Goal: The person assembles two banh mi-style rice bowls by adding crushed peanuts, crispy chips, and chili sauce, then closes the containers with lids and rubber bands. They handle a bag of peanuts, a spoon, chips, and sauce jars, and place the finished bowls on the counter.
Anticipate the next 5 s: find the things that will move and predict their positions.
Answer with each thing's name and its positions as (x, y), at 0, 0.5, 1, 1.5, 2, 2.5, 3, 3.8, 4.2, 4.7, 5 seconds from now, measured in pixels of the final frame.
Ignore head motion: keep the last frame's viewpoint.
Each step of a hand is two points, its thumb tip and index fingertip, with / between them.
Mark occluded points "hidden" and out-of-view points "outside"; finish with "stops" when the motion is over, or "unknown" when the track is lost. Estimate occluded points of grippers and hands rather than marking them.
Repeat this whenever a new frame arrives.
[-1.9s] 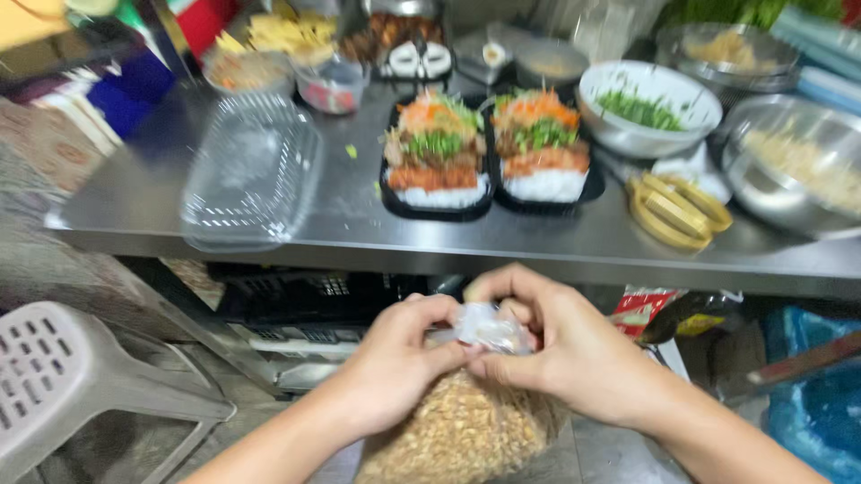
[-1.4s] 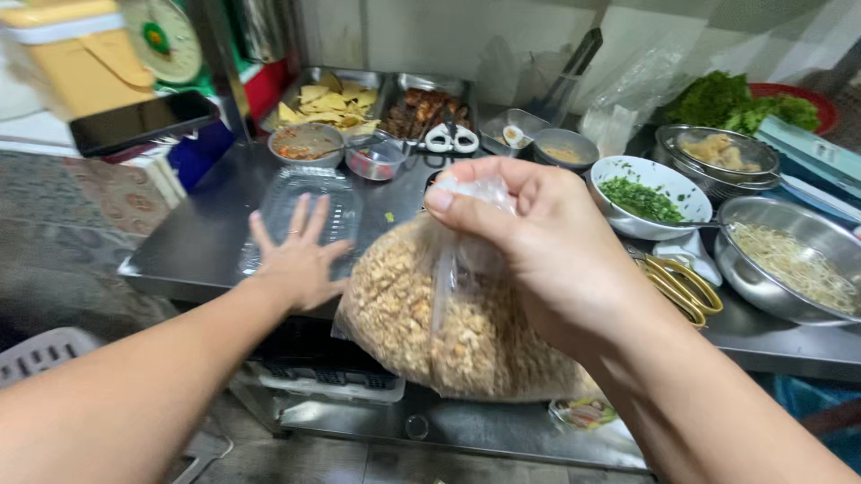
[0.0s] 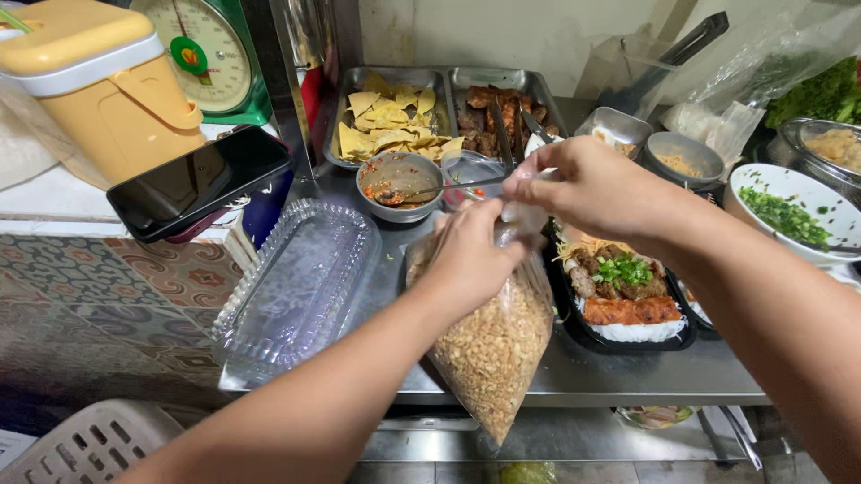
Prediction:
clear bag of crushed peanuts: (487, 329) (481, 344) (477, 331) (467, 320) (473, 327) (476, 328) (468, 322) (719, 307) (781, 271) (666, 209) (694, 212)
yellow rubber band: hidden (493, 266) (486, 226) (486, 222) (489, 224) (468, 221) hidden hidden hidden hidden hidden
left hand: (530, 246)/(513, 217) (485, 269)/(488, 256) (502, 264)/(487, 229) (474, 221)/(474, 224) (481, 226)/(484, 220) (491, 233)/(474, 220) (471, 190)/(464, 197) (495, 240)/(473, 218) (631, 132)/(682, 200) (603, 128)/(647, 159) (614, 136)/(657, 156)
right hand: (506, 192)/(523, 199) (539, 254)/(572, 296) (537, 186)/(528, 226) (515, 136)/(539, 174) (507, 132)/(516, 165) (504, 136)/(506, 164) (480, 256)/(478, 219) outside (772, 113)/(759, 127) (623, 152)/(619, 162) (647, 160)/(647, 156)

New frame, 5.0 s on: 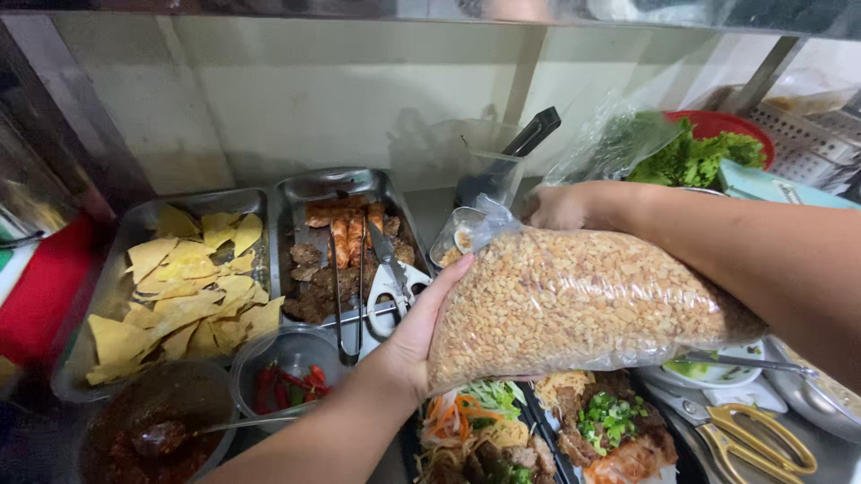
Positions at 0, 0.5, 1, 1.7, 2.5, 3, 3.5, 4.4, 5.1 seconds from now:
clear bag of crushed peanuts: (579, 301) (584, 285) (581, 263) (589, 263) (608, 265) (607, 260) (615, 275) (620, 273) (616, 287)
left hand: (466, 256)/(521, 264) (464, 246)/(529, 258) (477, 238)/(538, 243) (491, 241)/(549, 240) (521, 244)/(573, 245) (531, 240)/(573, 244) (519, 234)/(580, 249) (526, 237)/(577, 244) (541, 247)/(589, 264)
right hand: (526, 234)/(526, 226) (531, 237)/(532, 226) (495, 193)/(510, 244) (503, 211)/(512, 233) (526, 252)/(529, 262) (537, 238)/(541, 255) (565, 194)/(562, 195) (556, 189)/(558, 182) (576, 184)/(573, 184)

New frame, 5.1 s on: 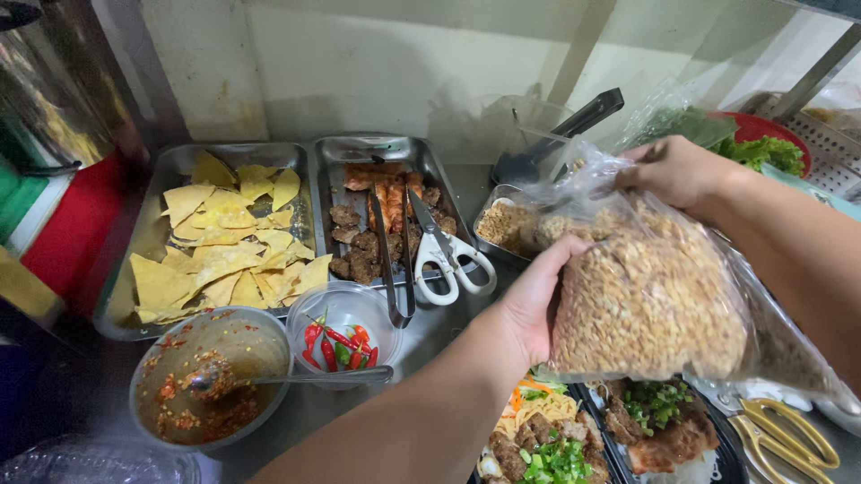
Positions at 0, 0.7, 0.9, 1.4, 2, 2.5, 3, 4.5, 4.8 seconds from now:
clear bag of crushed peanuts: (648, 289) (631, 295) (623, 287) (616, 267) (624, 331) (465, 455) (303, 467) (337, 450) (383, 467)
left hand: (584, 242)/(630, 264) (589, 247)/(627, 257) (574, 206)/(630, 227) (618, 194)/(611, 187) (667, 120)/(682, 106) (417, 37)/(484, 59) (162, 262)/(206, 170) (374, 411)/(282, 138) (415, 339)/(412, 308)
right hand: (614, 183)/(610, 182) (660, 177)/(641, 158) (675, 176)/(650, 155) (729, 157)/(721, 135) (833, 137)/(766, 140) (737, 136)/(628, 123) (394, 248)/(377, 234) (369, 248)/(361, 258) (369, 341)/(343, 308)

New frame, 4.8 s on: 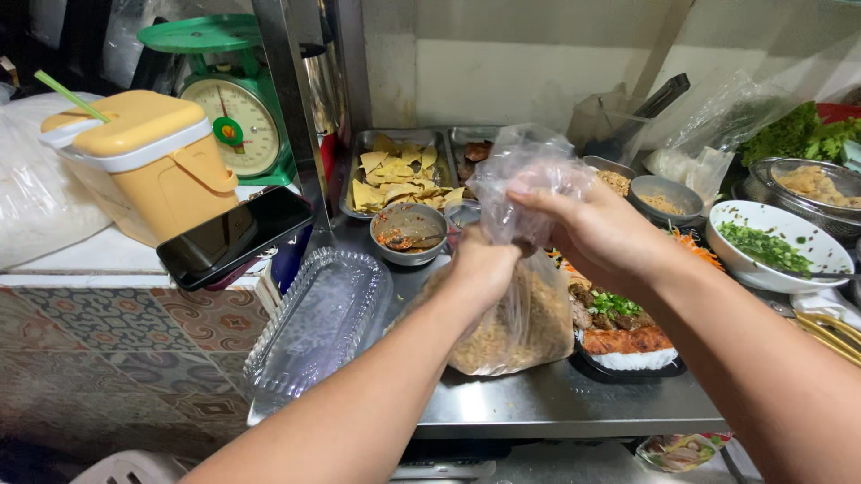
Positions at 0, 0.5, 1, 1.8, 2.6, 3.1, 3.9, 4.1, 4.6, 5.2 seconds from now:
clear bag of crushed peanuts: (509, 309) (510, 324) (496, 342) (499, 336) (488, 406) (476, 448) outside outside (412, 376) (391, 482)
yellow rubber band: hidden hidden hidden hidden hidden hidden (423, 349) (423, 349) (420, 326) (419, 312)
left hand: (529, 245)/(526, 232) (501, 271)/(503, 265) (520, 297)/(508, 267) (498, 280)/(498, 258) (473, 322)/(460, 307) (459, 353)/(449, 353) (451, 409)/(439, 414) (458, 379)/(440, 369) (395, 269)/(399, 259) (367, 373)/(372, 361)
right hand: (521, 189)/(504, 180) (571, 259)/(587, 195) (521, 277)/(514, 269) (537, 276)/(520, 271) (513, 332)/(510, 330) (488, 368)/(485, 367) (454, 462)/(435, 454) (457, 402)/(445, 394) (409, 284)/(391, 265) (415, 308)/(420, 297)

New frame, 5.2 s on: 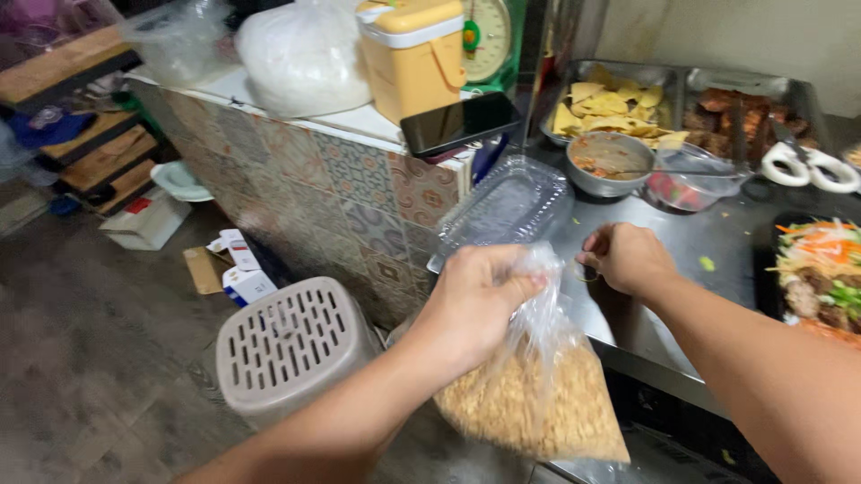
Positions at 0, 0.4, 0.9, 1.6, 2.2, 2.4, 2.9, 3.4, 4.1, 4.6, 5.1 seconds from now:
clear bag of crushed peanuts: (531, 383) (554, 326) (763, 319) (851, 215) (680, 280) (737, 217) outside (704, 290) (667, 325) (722, 323) (766, 304)
yellow rubber band: (587, 269) (576, 155) (616, 150) (733, 134) (844, 77) outside (802, 167) (746, 200) (782, 199) (811, 198) hidden
left hand: (540, 280)/(546, 274) (579, 237)/(578, 216) (855, 109)/outside (860, 85)/(817, 119) outside (776, 135)/(816, 137) outside (737, 158)/(753, 162) (719, 187)/(714, 186) (720, 175)/(717, 185) (765, 182)/(749, 188)
right hand: (585, 262)/(594, 254) (597, 170)/(604, 170) (795, 75)/(823, 5) (632, 208)/(624, 265) outside outside outside/(849, 135) (850, 210)/(764, 210) (720, 241)/(693, 241) outside (860, 177)/(810, 149)

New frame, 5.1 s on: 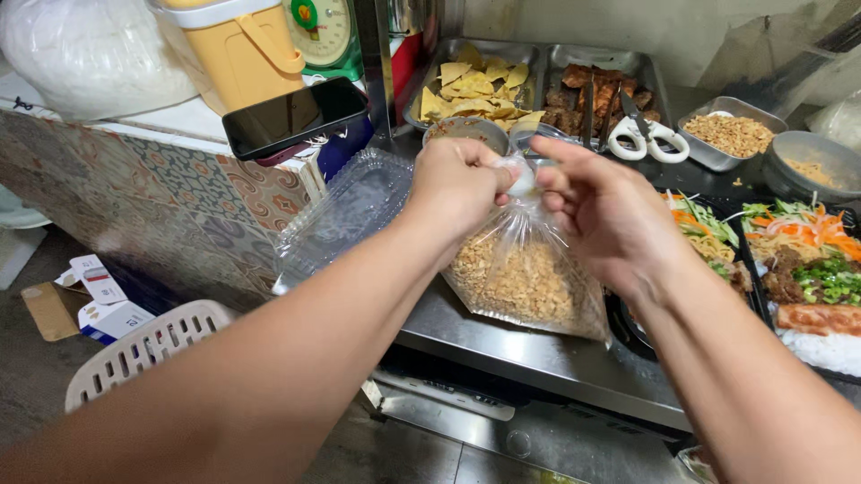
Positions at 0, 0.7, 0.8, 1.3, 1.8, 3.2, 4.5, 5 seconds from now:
clear bag of crushed peanuts: (522, 269) (531, 282) (533, 282) (450, 456) (522, 477) (637, 434) hidden hidden
small metal spoon: hidden hidden hidden hidden hidden hidden (675, 144) (647, 132)
left hand: (519, 172)/(512, 177) (520, 253)/(506, 174) (516, 293)/(505, 218) (460, 478)/(420, 324) (519, 483)/(523, 380) outside (566, 255)/(554, 278) (606, 252)/(603, 271)
right hand: (563, 167)/(537, 145) (522, 217)/(519, 164) (515, 225)/(518, 175) (475, 357)/(476, 355) (579, 449)/(576, 445) outside (700, 136)/(716, 135) (654, 124)/(672, 118)

